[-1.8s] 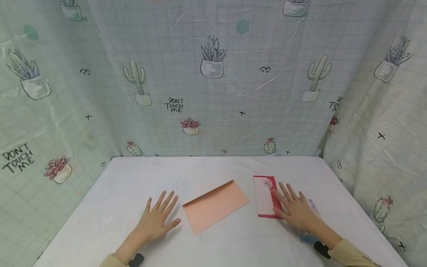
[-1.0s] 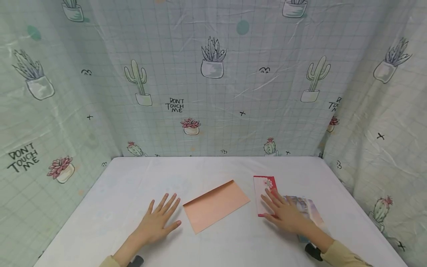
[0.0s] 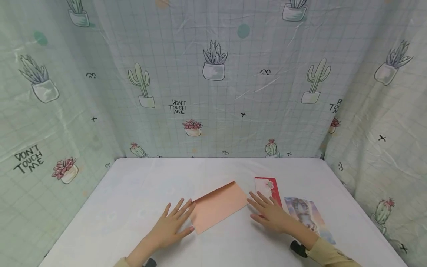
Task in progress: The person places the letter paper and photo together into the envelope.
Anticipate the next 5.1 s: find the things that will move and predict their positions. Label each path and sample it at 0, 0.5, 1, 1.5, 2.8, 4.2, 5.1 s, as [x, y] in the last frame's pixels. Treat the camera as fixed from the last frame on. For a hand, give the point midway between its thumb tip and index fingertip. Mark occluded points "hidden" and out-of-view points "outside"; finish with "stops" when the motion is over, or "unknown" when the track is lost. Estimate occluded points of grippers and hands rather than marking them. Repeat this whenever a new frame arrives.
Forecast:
left hand: [193, 217] [200, 222] stops
right hand: [248, 208] [236, 207] [229, 203] [225, 201] [220, 193] [216, 191] unknown

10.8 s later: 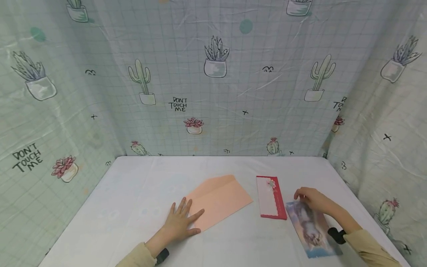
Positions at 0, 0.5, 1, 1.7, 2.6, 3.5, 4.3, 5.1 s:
kitten photo: [313, 226] [301, 222] [279, 208] [252, 189] [237, 182] [235, 168] [228, 172] [222, 177]
right hand: [298, 200] [296, 193] [289, 185] [269, 179] [252, 171] [248, 156] [239, 158] [233, 164]

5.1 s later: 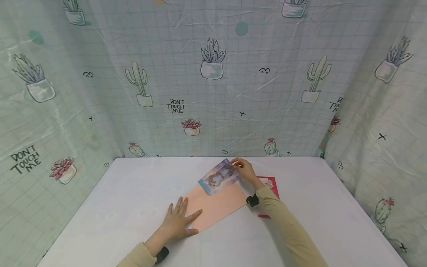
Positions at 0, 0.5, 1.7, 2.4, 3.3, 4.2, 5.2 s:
kitten photo: [220, 177] [216, 181] [211, 188] [213, 190] [212, 195] stops
right hand: [230, 165] [227, 168] [220, 172] [223, 175] [222, 180] [211, 187] [204, 193]

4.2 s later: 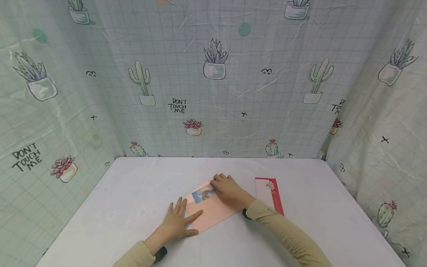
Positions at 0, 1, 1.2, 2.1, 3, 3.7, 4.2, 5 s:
right hand: [212, 187] [205, 193] [206, 194] [207, 197] [208, 201] [208, 202] [223, 204] [253, 194]

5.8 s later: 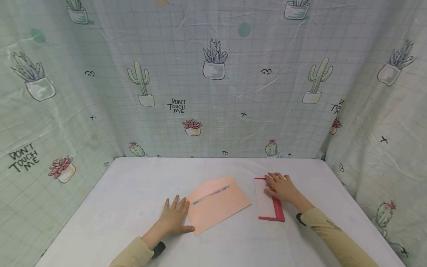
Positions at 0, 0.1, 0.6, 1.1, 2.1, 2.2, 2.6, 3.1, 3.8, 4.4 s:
red-bordered letter paper: [269, 199] [269, 199] [269, 200] [268, 202] [269, 199] [270, 199] [276, 196] [261, 188] [244, 182] [242, 169]
right hand: [265, 184] [264, 184] [261, 187] [262, 189] [265, 178] [268, 176] [279, 172] [275, 171] [262, 171] [260, 162]

